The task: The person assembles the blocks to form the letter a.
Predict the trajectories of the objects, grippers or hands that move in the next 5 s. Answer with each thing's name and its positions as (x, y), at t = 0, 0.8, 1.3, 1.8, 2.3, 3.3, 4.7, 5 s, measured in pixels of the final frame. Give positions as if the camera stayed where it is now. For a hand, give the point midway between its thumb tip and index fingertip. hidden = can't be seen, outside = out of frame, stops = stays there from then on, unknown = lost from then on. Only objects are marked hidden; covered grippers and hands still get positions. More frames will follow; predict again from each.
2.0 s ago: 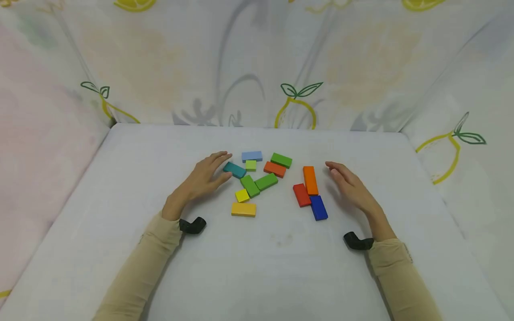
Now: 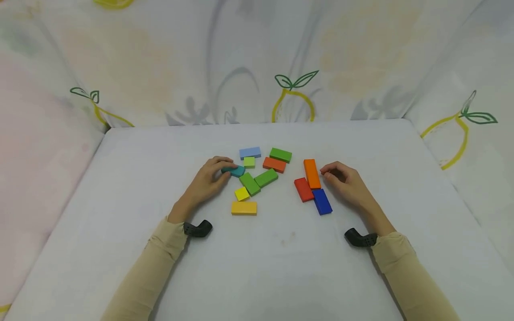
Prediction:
long orange block: (312, 174) (312, 174) (311, 171) (309, 168) (306, 165) (299, 162) stops
right hand: (320, 173) (315, 173) (311, 171) (308, 168) (306, 165) (298, 162) (305, 195) (303, 195)

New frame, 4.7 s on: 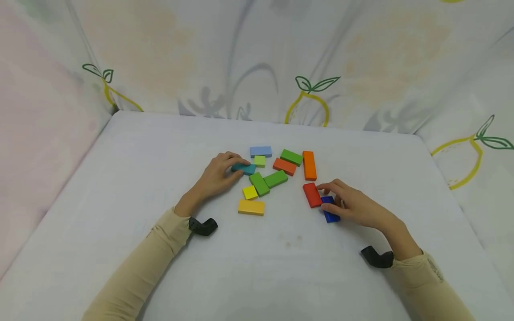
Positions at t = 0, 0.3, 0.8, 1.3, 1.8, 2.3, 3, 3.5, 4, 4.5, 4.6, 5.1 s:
red block: (312, 194) (312, 194) (312, 195) (310, 195) (310, 195) (310, 195) (310, 195) (313, 195) (327, 194) (345, 187) (349, 185) (355, 173)
dark blue block: (330, 210) (329, 209) (328, 213) (321, 220) (317, 221) (317, 221) (317, 221) (316, 222) (319, 219) (330, 206) (333, 202) (335, 183)
left hand: (241, 169) (241, 169) (242, 170) (241, 169) (241, 169) (241, 169) (241, 169) (241, 169) (241, 169) (254, 163) stops
right hand: (316, 200) (314, 200) (313, 203) (308, 206) (304, 208) (307, 211) (308, 220) (312, 225) (322, 221) (335, 209) (338, 206) (341, 187)

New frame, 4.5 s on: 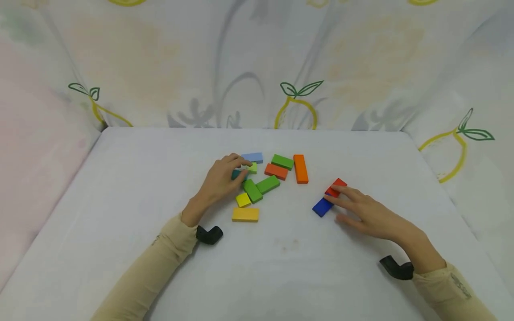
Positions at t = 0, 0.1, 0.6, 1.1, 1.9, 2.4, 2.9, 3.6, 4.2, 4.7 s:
red block: (337, 187) (340, 185) (346, 173) (344, 167) (339, 160) (334, 156) (330, 154) (326, 153) (317, 149) (308, 148)
dark blue block: (323, 207) (326, 203) (327, 183) (326, 174) (320, 166) (317, 160) (314, 158) (310, 155) (302, 150) (292, 149)
small lime square block: (252, 168) (252, 168) (249, 168) (231, 171) (218, 174) (234, 170) (263, 184) (287, 202) stops
left hand: (245, 170) (248, 168) (248, 170) (228, 171) (216, 177) (232, 174) (260, 188) (285, 207) (281, 191) (275, 163)
right hand: (328, 210) (330, 206) (332, 188) (330, 178) (323, 169) (318, 162) (315, 158) (311, 156) (302, 150) (298, 148)

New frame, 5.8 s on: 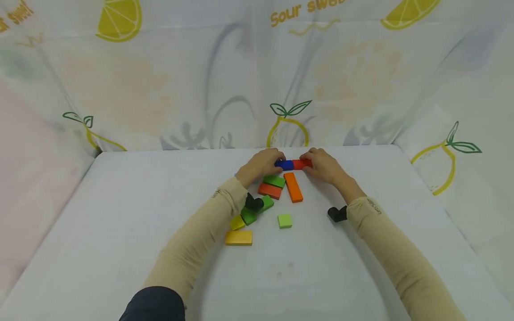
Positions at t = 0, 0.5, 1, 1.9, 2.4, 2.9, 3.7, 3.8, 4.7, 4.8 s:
long orange block: (293, 187) (293, 187) (293, 187) (293, 187) (293, 187) (293, 188) (293, 180) (292, 179) stops
red block: (302, 164) (291, 165) (284, 165) (273, 167) stops
dark blue block: (284, 165) (274, 165) (263, 166) (255, 168) stops
green block: (267, 202) (267, 202) (267, 202) (267, 202) (267, 202) (267, 202) (262, 210) stops
left hand: (279, 165) (268, 166) (259, 166) (249, 169) (250, 170) (269, 182) (269, 197) (269, 197) (267, 202) (267, 202)
right hand: (299, 164) (287, 165) (279, 166) (268, 168) (267, 168) (284, 175) (287, 173) stops

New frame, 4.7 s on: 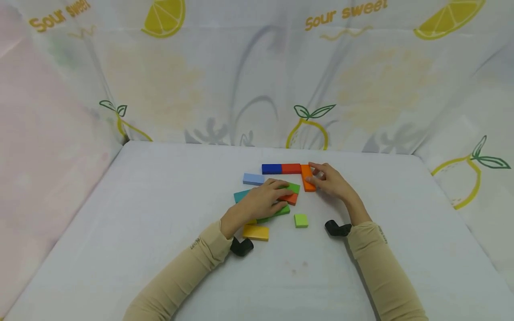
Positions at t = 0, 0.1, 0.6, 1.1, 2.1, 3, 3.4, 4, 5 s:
small lime square block: (301, 220) (301, 220) (301, 220) (301, 220) (302, 220) (307, 209) (312, 204) (314, 197) (312, 195)
right hand: (305, 172) (304, 172) (307, 170) (310, 187) (299, 222) (307, 210) (312, 205) (317, 201) (314, 197)

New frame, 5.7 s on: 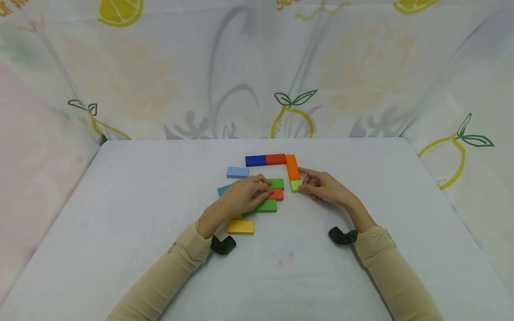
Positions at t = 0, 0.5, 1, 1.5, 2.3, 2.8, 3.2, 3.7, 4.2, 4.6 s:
left hand: (267, 195) (265, 188) (268, 170) (267, 169) (266, 170) (272, 181) (270, 184) (275, 184) stops

